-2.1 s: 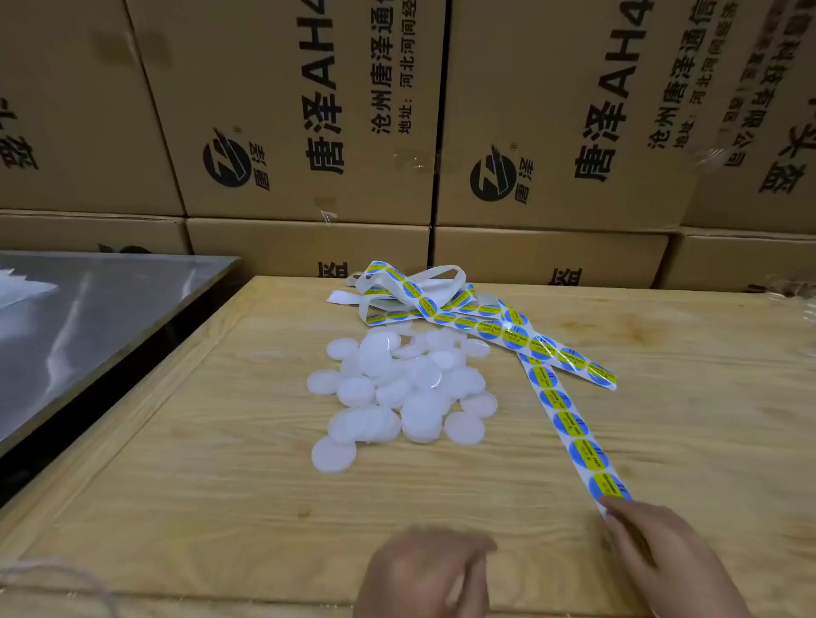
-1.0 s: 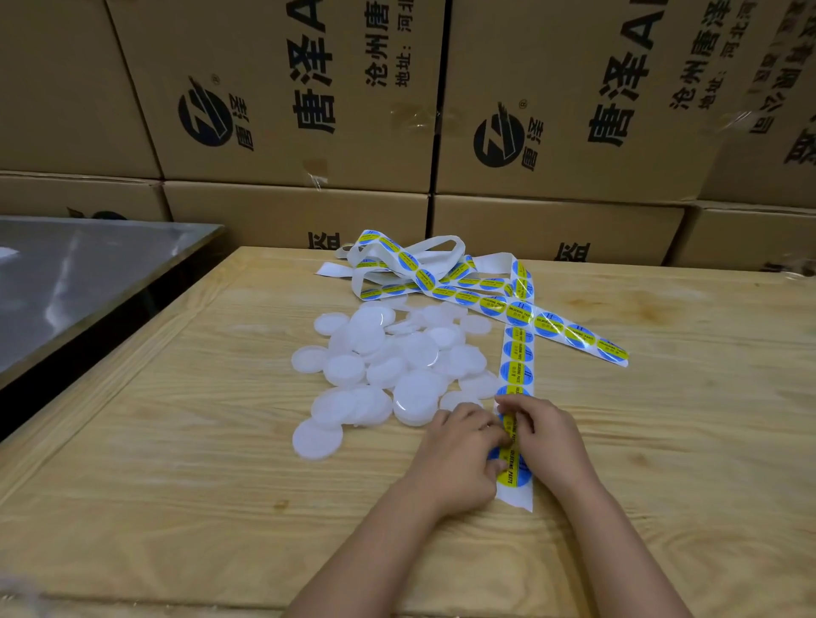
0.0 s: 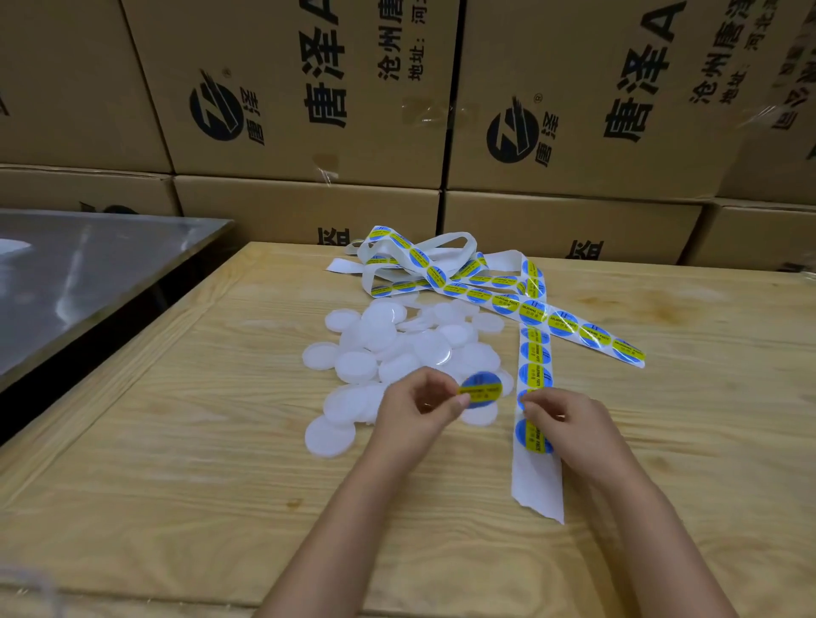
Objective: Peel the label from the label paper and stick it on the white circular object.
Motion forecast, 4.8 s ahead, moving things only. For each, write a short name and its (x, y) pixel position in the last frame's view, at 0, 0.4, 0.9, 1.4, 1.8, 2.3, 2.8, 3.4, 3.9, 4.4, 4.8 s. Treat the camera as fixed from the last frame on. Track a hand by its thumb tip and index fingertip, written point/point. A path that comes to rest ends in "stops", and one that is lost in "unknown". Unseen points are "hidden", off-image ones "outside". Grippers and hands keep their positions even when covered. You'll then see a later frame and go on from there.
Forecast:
round blue and yellow label: (479, 389) (444, 368) (490, 354) (494, 333) (469, 322) (461, 376) (456, 383) (456, 391) (455, 393) (451, 387) (453, 387)
white plastic lid: (478, 413) (478, 413) (478, 413) (477, 407) (453, 401) (449, 387) (452, 391) (456, 392) (455, 395) (452, 389) (453, 388)
left hand: (465, 402)/(456, 398) (429, 377)/(423, 375) (427, 379)/(431, 357) (423, 390)/(437, 377) (436, 383)/(455, 401) (435, 388)/(451, 386) (432, 383)/(455, 385) (438, 386)/(456, 386) (435, 393)/(448, 394) (435, 384)/(446, 389) (431, 383)/(446, 389)
right hand: (525, 403)/(514, 405) (460, 375)/(465, 378) (479, 383)/(497, 364) (465, 417)/(497, 349) (443, 423)/(471, 345) (478, 375)/(472, 382) (469, 379)/(468, 394) (468, 386)/(467, 395) (467, 390)/(470, 408) (462, 384)/(473, 391) (445, 392)/(464, 371)

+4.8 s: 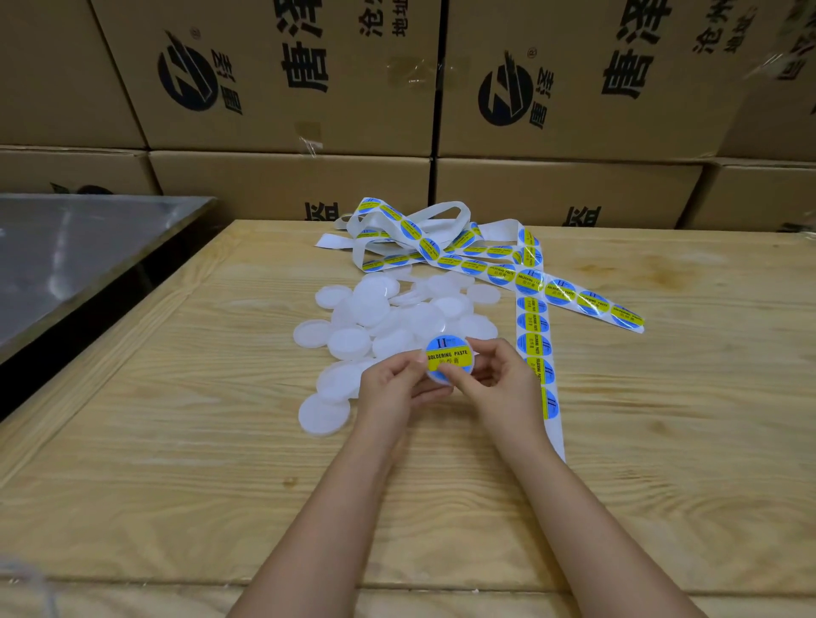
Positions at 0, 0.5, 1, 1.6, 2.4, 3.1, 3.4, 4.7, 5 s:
long label backing strip: (532, 313) (532, 313) (532, 313) (531, 313) (518, 321) stops
round blue and yellow label: (449, 359) (470, 368) (451, 361) (262, 365) (267, 380) stops
white plastic lid: (449, 361) (470, 370) (451, 363) (262, 366) (267, 383) stops
round blue and yellow label: (548, 404) (548, 404) (548, 404) (524, 402) (523, 431) (522, 429) (515, 409) (482, 333) (493, 286)
white plastic lid: hidden hidden hidden (429, 362) (429, 362) (429, 362) (429, 362) (421, 342) (425, 356)
round blue and yellow label: (541, 371) (541, 371) (541, 371) (525, 369) (524, 397) (515, 386) stops
round blue and yellow label: (534, 345) (534, 345) (534, 345) (532, 343) (519, 362) (511, 364) (512, 359) hidden hidden
left hand: (426, 356)/(441, 362) (446, 363)/(469, 367) (436, 354)/(451, 358) (254, 377)/(239, 347) (522, 425)/(524, 386) (516, 413)/(513, 402) (496, 402)/(500, 401) (412, 338)/(425, 344) (419, 351)/(424, 332)
right hand: (441, 365)/(461, 343) (457, 347)/(483, 362) (436, 376)/(460, 352) (517, 385)/(523, 350) (542, 382)/(512, 377) (517, 353)/(516, 381) (523, 349)/(514, 380) (496, 337)/(494, 341) (478, 344)/(493, 306)

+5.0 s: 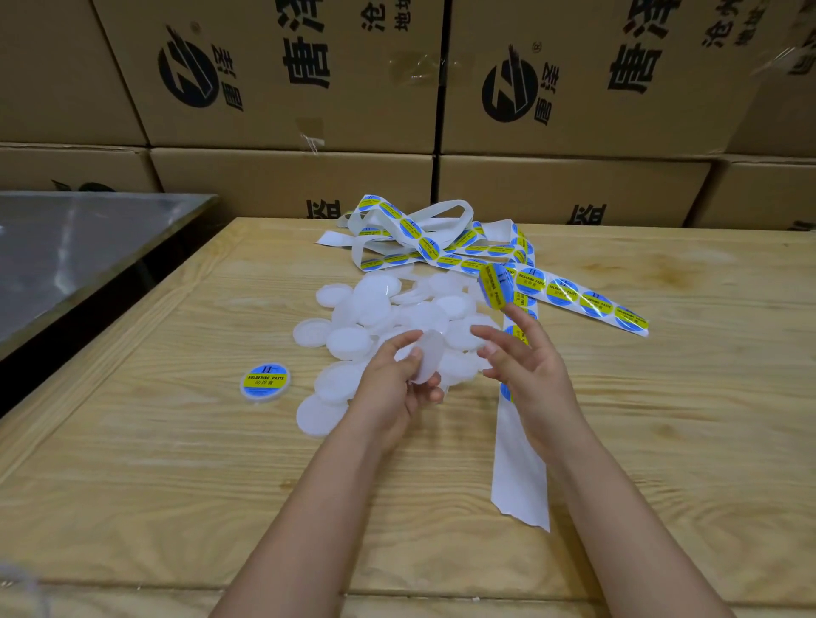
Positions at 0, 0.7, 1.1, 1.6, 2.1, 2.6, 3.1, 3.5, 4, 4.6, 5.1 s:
round blue and yellow label: (496, 285) (499, 299) (469, 360) (466, 376) (466, 378) (460, 371) (469, 371) (466, 364) (463, 365) (251, 336) (244, 376)
white plastic lid: (426, 357) (476, 362) (463, 368) (465, 377) (466, 379) (460, 373) (469, 373) (466, 365) (464, 367) (252, 338) (244, 378)
round blue and yellow label: (507, 390) (507, 390) (507, 390) (507, 390) (507, 390) (507, 390) (507, 390) (507, 390) (510, 389) (511, 388) (516, 404)
round blue and yellow label: hidden hidden hidden hidden hidden hidden hidden (529, 362) (524, 362) (519, 361) (516, 376)
left hand: (420, 351)/(425, 332) (450, 360)/(476, 361) (440, 361)/(467, 361) (441, 365)/(466, 368) (446, 365)/(466, 370) (440, 363)/(465, 370) (449, 363)/(469, 367) (443, 357)/(468, 357) (454, 357)/(468, 348) (234, 335)/(240, 316) (290, 327)/(295, 298)
right hand: (481, 345)/(496, 306) (466, 362)/(497, 308) (480, 355)/(482, 366) (477, 366)/(481, 379) (476, 366)/(484, 381) (469, 361)/(477, 372) (485, 351)/(484, 365) (445, 361)/(473, 350) (481, 348)/(476, 349) (531, 380)/(526, 371) (540, 382)/(529, 383)

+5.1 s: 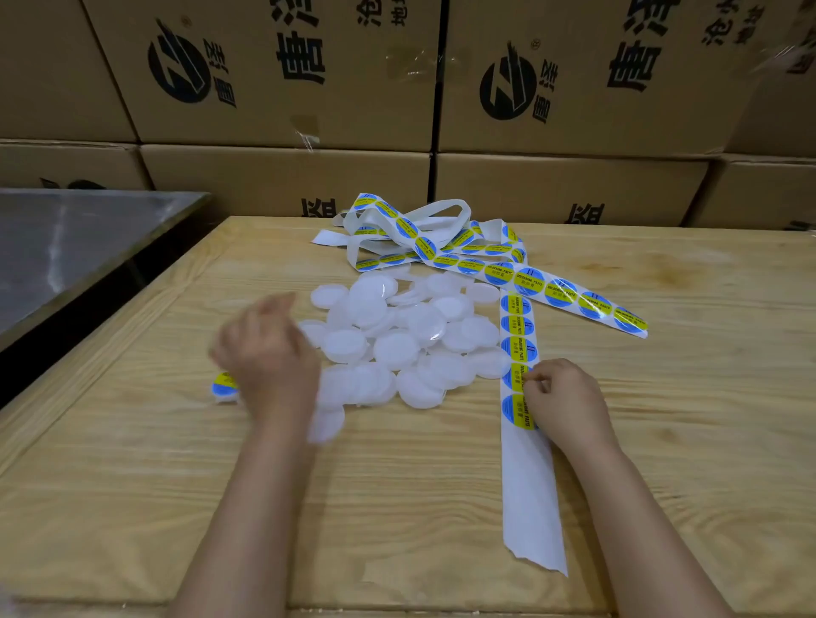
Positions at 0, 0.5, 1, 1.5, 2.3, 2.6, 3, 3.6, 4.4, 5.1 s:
round blue and yellow label: (516, 410) (529, 430) (522, 429) (471, 380) (509, 334) (505, 312) (475, 310) (498, 297) (466, 380) (464, 388)
white plastic lid: (439, 371) (439, 371) (439, 371) (439, 369) (441, 367) (436, 351) (446, 369) (465, 378) (462, 382) (464, 389)
round blue and yellow label: (515, 378) (516, 381) (518, 384) (520, 387) (529, 392) stops
left hand: (283, 330)/(288, 300) (517, 405)/(525, 396) (507, 398)/(507, 392) (459, 380)/(450, 381) (463, 391)/(460, 373) (435, 347)/(440, 351) (428, 342)/(438, 349) (444, 363)/(463, 367) (438, 365)/(455, 371) (443, 371)/(459, 380)
right hand: (539, 385)/(528, 386) (543, 338)/(526, 369) (548, 331)/(508, 371) (530, 340)/(512, 354) (521, 342)/(527, 343) (507, 339)/(516, 326) (465, 365)/(473, 327) (475, 353)/(492, 314) (476, 359)/(477, 377) (470, 367)/(477, 383)

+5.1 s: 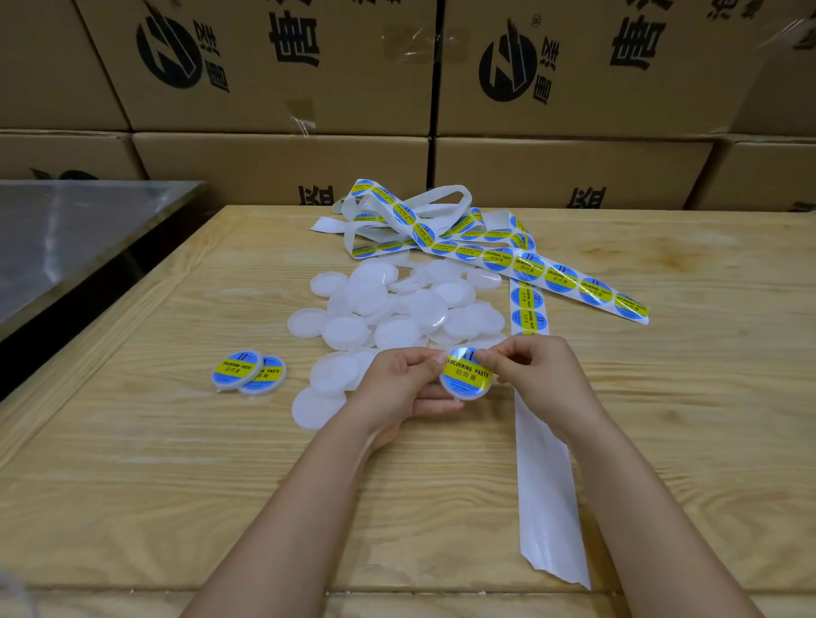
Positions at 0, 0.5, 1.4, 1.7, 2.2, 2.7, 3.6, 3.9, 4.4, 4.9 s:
round blue and yellow label: (467, 372) (461, 367) (454, 349) (465, 358) (257, 339) (263, 356) stops
white plastic lid: (467, 373) (461, 368) (454, 350) (465, 360) (259, 340) (263, 358) stops
round blue and yellow label: (535, 373) (535, 373) (535, 373) (527, 372) (520, 372) (526, 403) (518, 418) (516, 417) (462, 339) (505, 325)
left hand: (445, 356)/(462, 364) (441, 354)/(455, 360) (432, 342)/(449, 342) (442, 341)/(459, 345) (227, 330)/(236, 318) (366, 317)/(377, 303) (522, 393)/(504, 380) (512, 393)/(504, 395) (443, 342)/(447, 337) (450, 375)/(447, 325)
right hand: (473, 351)/(480, 367) (467, 353)/(479, 362) (449, 344)/(462, 317) (483, 333)/(475, 329) (531, 369)/(520, 348) (532, 331)/(527, 362) (529, 318)/(516, 358) (531, 322)/(520, 357) (517, 334)/(504, 331) (517, 328)/(519, 330)

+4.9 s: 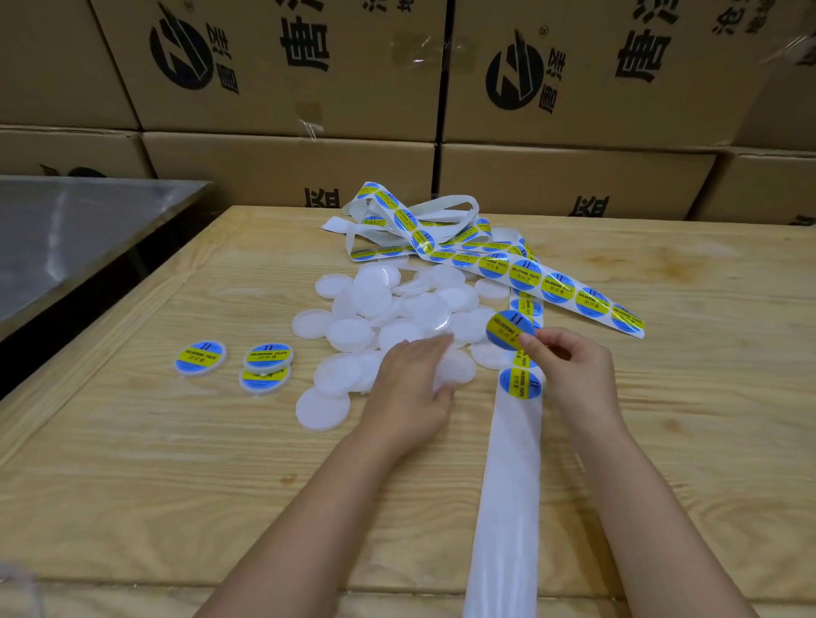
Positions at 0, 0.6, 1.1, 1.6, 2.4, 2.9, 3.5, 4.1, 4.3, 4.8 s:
long label backing strip: (525, 308) (525, 308) (525, 308) (525, 308) (525, 308) (525, 308) (525, 308) (525, 317) (526, 319) (531, 324)
round blue and yellow label: (510, 330) (494, 300) (484, 337) (469, 365) (459, 360) (475, 366) (452, 349) hidden hidden hidden
white plastic lid: (454, 368) (467, 356) (459, 358) (468, 367) (460, 362) (476, 367) (452, 350) (319, 304) (265, 324) (251, 344)
left hand: (453, 379)/(451, 329) (440, 342)/(456, 336) (438, 339)/(452, 346) (449, 347)/(458, 358) (441, 347)/(453, 358) (454, 353)/(464, 360) (430, 329)/(442, 337) (323, 304)/(328, 284) (259, 335)/(261, 315) (433, 343)/(436, 341)
right hand: (520, 333)/(522, 336) (485, 346)/(506, 310) (495, 332)/(487, 339) (480, 353)/(478, 366) (466, 351)/(469, 358) (486, 339)/(484, 349) (463, 347)/(469, 339) (510, 360)/(512, 332) (527, 372)/(515, 358) (538, 373)/(527, 361)

